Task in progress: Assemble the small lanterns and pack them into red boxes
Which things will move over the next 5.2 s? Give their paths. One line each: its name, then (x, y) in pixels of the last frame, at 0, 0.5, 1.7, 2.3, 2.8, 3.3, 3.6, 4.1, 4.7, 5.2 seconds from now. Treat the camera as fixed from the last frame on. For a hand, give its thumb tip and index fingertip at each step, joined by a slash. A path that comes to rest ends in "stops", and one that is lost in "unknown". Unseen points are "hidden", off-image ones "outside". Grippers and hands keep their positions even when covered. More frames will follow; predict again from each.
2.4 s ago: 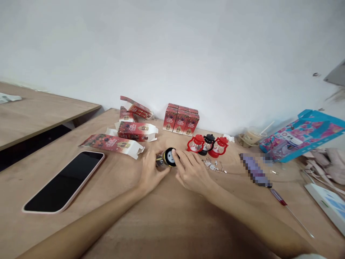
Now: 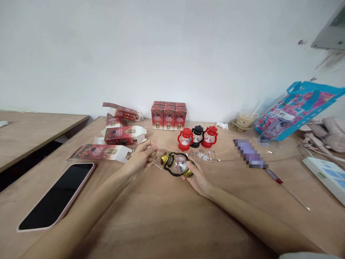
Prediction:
gold and black lantern: (177, 164) (178, 164) (170, 178) (190, 171) (187, 173) stops
red lantern box: (101, 153) (101, 153) (101, 153) (99, 153) (141, 136) (161, 122) (162, 136) (163, 132) (165, 135) (166, 137)
wire lantern handle: (159, 158) (159, 157) (161, 165) (190, 175) hidden hidden hidden hidden hidden hidden
left hand: (161, 146)/(153, 151) (160, 147)/(151, 150) (155, 162)/(150, 163) (124, 167)/(131, 145) (150, 152)/(133, 128) (166, 136)/(159, 127) (160, 143)/(157, 136) (160, 140)/(157, 138) (158, 139)/(163, 119) (154, 139)/(160, 115)
right hand: (186, 162)/(185, 161) (186, 160)/(180, 164) (168, 195)/(170, 174) (189, 183)/(195, 161) (167, 166)/(159, 149) (170, 131)/(168, 123) (168, 146)/(161, 135) (172, 137)/(172, 134) (168, 135)/(169, 124) (175, 127)/(176, 136)

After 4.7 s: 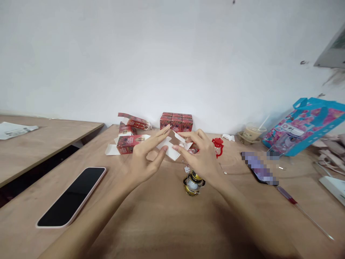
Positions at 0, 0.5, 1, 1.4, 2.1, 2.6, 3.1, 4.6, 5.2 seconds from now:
red lantern box: (174, 145) (175, 147) (172, 147) (162, 149) (170, 156) (168, 156) (169, 157) (171, 130) (165, 148)
left hand: (168, 149)/(173, 131) (164, 149)/(172, 128) (179, 159)/(173, 142) (167, 151)/(166, 144) (178, 161)/(174, 144) (177, 159)/(172, 141) (178, 159)/(175, 141) (162, 151)/(154, 122) (168, 149)/(148, 133)
right hand: (177, 145)/(178, 135) (183, 138)/(184, 146) (187, 136)/(186, 146) (184, 137)/(175, 133) (174, 152)/(181, 143) (172, 150)/(181, 143) (173, 151)/(177, 144) (163, 160)/(164, 145) (180, 152)/(176, 134)

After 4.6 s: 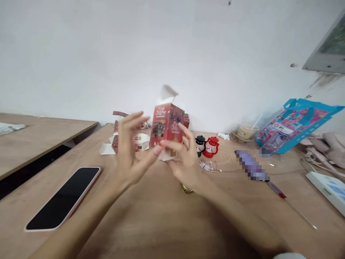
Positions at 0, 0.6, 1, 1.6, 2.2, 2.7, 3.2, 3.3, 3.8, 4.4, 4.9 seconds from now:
gold and black lantern: (187, 188) (187, 188) (191, 179) (167, 153) (165, 155) (170, 167) hidden hidden hidden hidden hidden
red lantern box: (168, 128) (161, 146) (160, 153) (164, 172) (164, 171) (169, 171) (174, 182) (174, 182) (172, 182) (173, 180) (214, 104)
left hand: (159, 148)/(150, 120) (165, 147)/(145, 131) (159, 160)/(146, 147) (165, 177)/(157, 155) (166, 176)/(156, 152) (166, 181)/(160, 160) (166, 189)/(171, 172) (167, 188)/(169, 171) (167, 187)/(160, 162) (167, 192)/(163, 164) (155, 164)/(157, 166)
right hand: (160, 159)/(161, 143) (177, 150)/(173, 132) (189, 183)/(187, 155) (176, 165)/(180, 128) (163, 164)/(168, 149) (174, 158)/(172, 158) (171, 171)/(174, 146) (170, 171)/(184, 137) (177, 176)/(165, 169) (175, 192)/(166, 178) (214, 113)/(224, 96)

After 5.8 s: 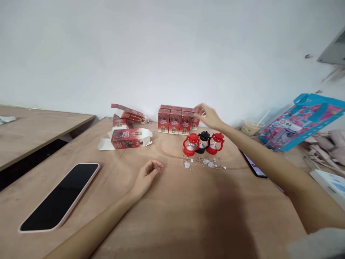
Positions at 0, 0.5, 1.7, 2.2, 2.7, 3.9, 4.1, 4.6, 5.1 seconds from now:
red lantern: (191, 145) (177, 143) (160, 169) (161, 170) (160, 171) (158, 171) (158, 171) (158, 171) (161, 174)
silver button battery: hidden hidden (186, 158) (172, 163) (166, 167) (163, 166) (163, 168) (164, 168) (165, 171)
left hand: (160, 168)/(161, 167) (167, 174)/(166, 162) (166, 173)/(159, 160) (168, 176)/(163, 159) (163, 177)/(160, 163) (161, 175)/(154, 163) (162, 175)/(154, 163) (161, 175)/(155, 164) (165, 177)/(158, 162)
right hand: (197, 115)/(196, 109) (179, 143)/(181, 138) (186, 160)/(185, 162) (175, 165)/(175, 166) (168, 170)/(167, 168) (169, 166)/(165, 169) (170, 169)/(164, 173) (171, 170)/(167, 174) (169, 171)/(166, 175)

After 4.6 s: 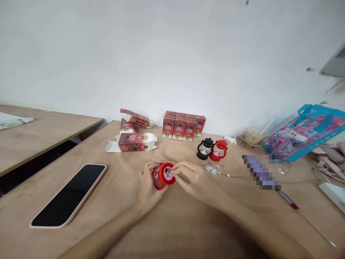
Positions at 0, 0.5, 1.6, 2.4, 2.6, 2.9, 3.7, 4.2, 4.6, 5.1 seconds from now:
silver button battery: hidden hidden hidden hidden hidden (186, 160) (165, 173) (165, 175) (163, 173) (158, 171)
left hand: (165, 179)/(160, 168) (169, 182)/(163, 167) (168, 182)/(164, 163) (169, 182)/(164, 164) (169, 182)/(164, 164) (167, 182)/(163, 164) (168, 180)/(162, 164) (168, 179)/(162, 163) (166, 177)/(159, 162) (165, 177)/(155, 160)

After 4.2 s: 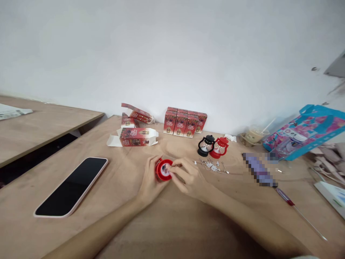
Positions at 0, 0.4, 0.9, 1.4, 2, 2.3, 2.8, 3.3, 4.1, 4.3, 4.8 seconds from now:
small white battery cover: hidden hidden (195, 178) (191, 173) (186, 167) (186, 167) (171, 165) (166, 168) (168, 166) (165, 168) (165, 169)
silver button battery: (167, 169) (165, 167) (160, 166) (160, 166) (165, 170) (164, 168) hidden hidden hidden hidden hidden
right hand: (173, 173)/(167, 170) (171, 175)/(164, 169) (199, 173)/(194, 176) (194, 177)/(192, 177) (195, 175)/(191, 175) (188, 166)/(182, 167) (174, 167)/(175, 169) (174, 172)/(165, 171) (173, 174)/(166, 174) (170, 174)/(165, 174) (170, 177)/(164, 177)

